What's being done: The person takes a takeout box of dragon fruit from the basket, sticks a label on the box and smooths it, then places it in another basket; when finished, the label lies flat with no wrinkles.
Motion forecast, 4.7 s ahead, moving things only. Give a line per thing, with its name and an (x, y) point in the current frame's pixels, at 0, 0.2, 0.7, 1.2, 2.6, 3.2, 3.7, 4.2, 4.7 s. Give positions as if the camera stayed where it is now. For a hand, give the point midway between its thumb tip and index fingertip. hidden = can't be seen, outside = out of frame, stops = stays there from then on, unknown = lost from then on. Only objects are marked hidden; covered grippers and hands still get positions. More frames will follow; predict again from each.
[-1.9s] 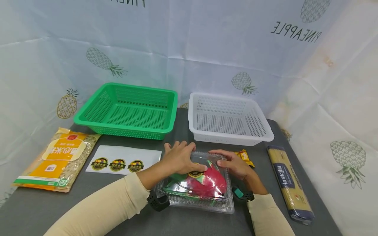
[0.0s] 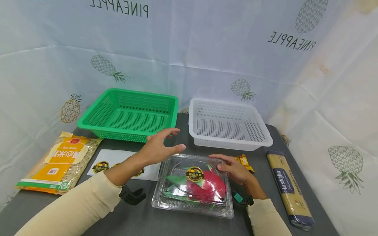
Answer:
left hand: (182, 139) (177, 136) (165, 129) (155, 126) (119, 114) (101, 111) (92, 109) (90, 110) unknown

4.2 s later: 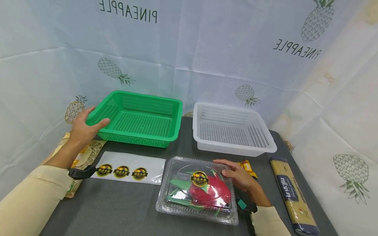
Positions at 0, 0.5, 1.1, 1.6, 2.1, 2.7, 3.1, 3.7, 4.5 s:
clear plastic takeout box of dragon fruit with a round label: (198, 189) (198, 189) (199, 189) (199, 189) (202, 190) (203, 181) (199, 172) (190, 145) (171, 116)
right hand: (218, 168) (218, 169) (218, 168) (219, 168) (222, 168) (225, 158) (223, 149) (216, 124) (195, 97)

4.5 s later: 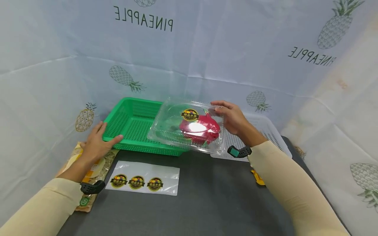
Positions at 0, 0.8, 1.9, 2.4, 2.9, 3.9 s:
clear plastic takeout box of dragon fruit with a round label: (188, 125) (172, 119) (157, 128) (151, 130) (146, 129) (146, 130)
right hand: (212, 106) (193, 100) (173, 111) (166, 114) (161, 116) (165, 119)

